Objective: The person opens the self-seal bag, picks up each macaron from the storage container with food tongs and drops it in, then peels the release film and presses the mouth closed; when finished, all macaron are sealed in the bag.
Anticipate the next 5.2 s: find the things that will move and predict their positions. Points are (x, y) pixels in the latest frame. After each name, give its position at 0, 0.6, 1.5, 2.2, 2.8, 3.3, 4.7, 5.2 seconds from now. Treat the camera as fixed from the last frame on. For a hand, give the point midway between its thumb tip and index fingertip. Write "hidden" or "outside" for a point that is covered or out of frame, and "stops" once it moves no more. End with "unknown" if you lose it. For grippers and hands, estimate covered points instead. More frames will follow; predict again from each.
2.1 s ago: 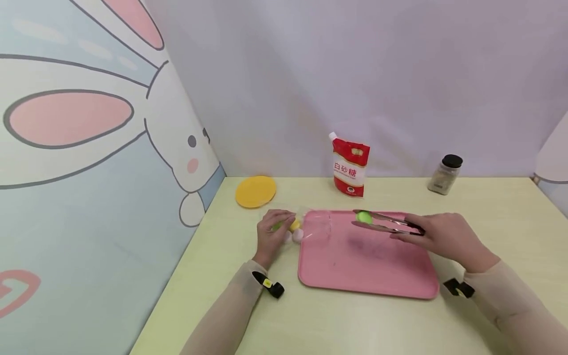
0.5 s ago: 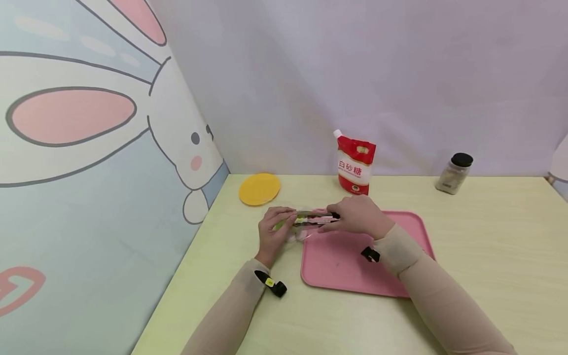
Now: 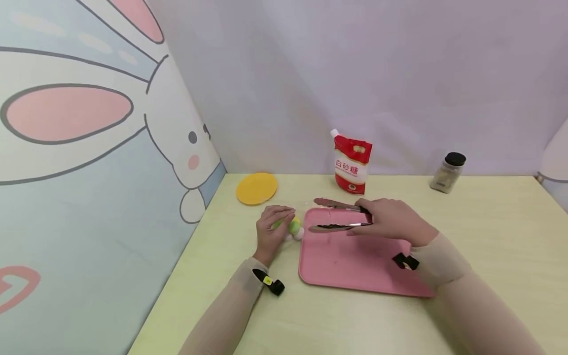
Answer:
metal food tongs with black handles: (357, 217) (452, 228) (456, 226) (456, 223) (455, 225) (478, 256) stops
clear self-seal bag with macarons: (301, 224) (302, 224) (305, 221) (308, 221) (305, 222) (300, 221) (349, 203) (341, 201)
left hand: (294, 216) (291, 212) (299, 172) (323, 205) (315, 201) (307, 195) (312, 184) (308, 180)
right hand: (358, 228) (453, 233) (454, 230) (455, 229) (455, 229) (418, 220) (370, 190) (376, 185)

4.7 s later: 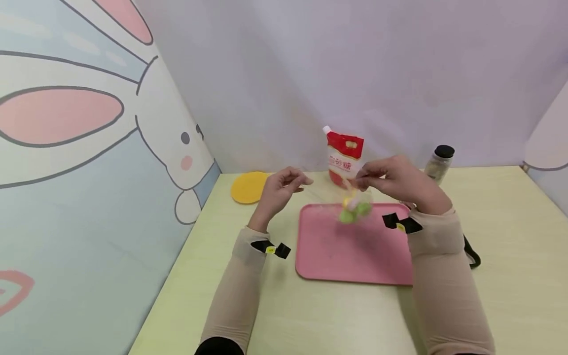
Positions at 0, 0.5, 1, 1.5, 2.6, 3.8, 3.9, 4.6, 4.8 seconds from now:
clear self-seal bag with macarons: (342, 198) (334, 196) (334, 206) (336, 206) (338, 217) stops
left hand: (306, 180) (301, 177) (304, 182) (313, 182) (324, 194) (330, 208) (330, 210) (331, 208) (330, 205)
right hand: (362, 185) (368, 180) (364, 187) (361, 186) (316, 187) (323, 200) (324, 200) (332, 190) (333, 187)

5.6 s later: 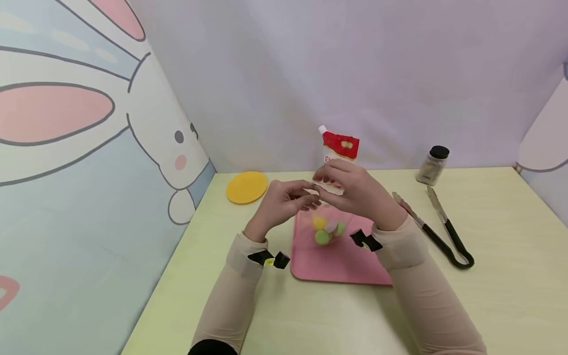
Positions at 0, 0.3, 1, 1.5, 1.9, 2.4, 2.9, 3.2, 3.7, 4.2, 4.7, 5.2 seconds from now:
clear self-seal bag with macarons: (327, 220) (327, 220) (324, 215) (315, 212) (303, 209) (299, 208) (288, 205) (279, 203) (270, 203) (271, 204) (280, 206) (290, 207)
thin clear release film strip: hidden hidden (331, 186) (352, 175) (345, 166) (345, 164) (356, 157) (360, 164) (378, 193) (371, 227) (370, 235) (370, 235)
left hand: (320, 198) (324, 202) (311, 191) (299, 187) (291, 184) (287, 182) (275, 178) (266, 175) (257, 174) (262, 176) (272, 178) (282, 180)
right hand: (318, 187) (320, 190) (342, 165) (363, 153) (371, 151) (372, 150) (383, 147) (387, 157) (393, 183) (387, 205) (388, 193) (334, 212)

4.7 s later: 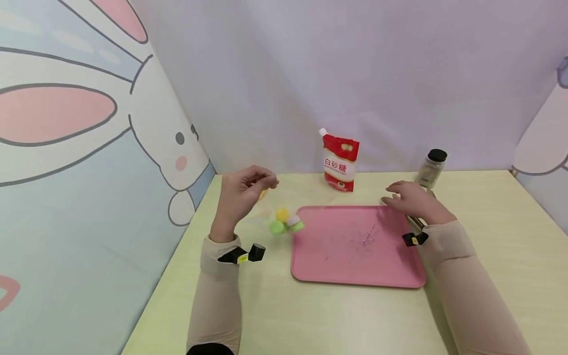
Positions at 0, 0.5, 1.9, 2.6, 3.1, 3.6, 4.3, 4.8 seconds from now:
clear self-seal bag with macarons: (282, 207) (292, 209) (327, 209) (327, 210) (326, 212) (326, 211) (328, 214) (331, 220)
left hand: (274, 180) (284, 182) (307, 191) (301, 188) (298, 191) (299, 194) (311, 194) (330, 212)
right hand: (387, 195) (334, 213) (353, 193) (353, 190) (354, 193) (356, 194) (350, 202) (337, 212)

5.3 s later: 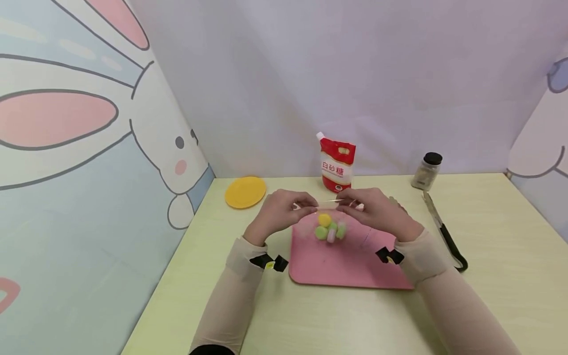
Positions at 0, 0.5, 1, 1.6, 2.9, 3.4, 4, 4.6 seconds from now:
clear self-seal bag with macarons: (327, 220) (325, 218) (325, 217) (322, 216) (265, 230) stops
left hand: (317, 210) (304, 204) (298, 203) (293, 200) (244, 197) (245, 188) (257, 183) (257, 178)
right hand: (340, 210) (352, 203) (357, 202) (357, 201) (289, 205) (308, 193) (381, 185) (392, 187)

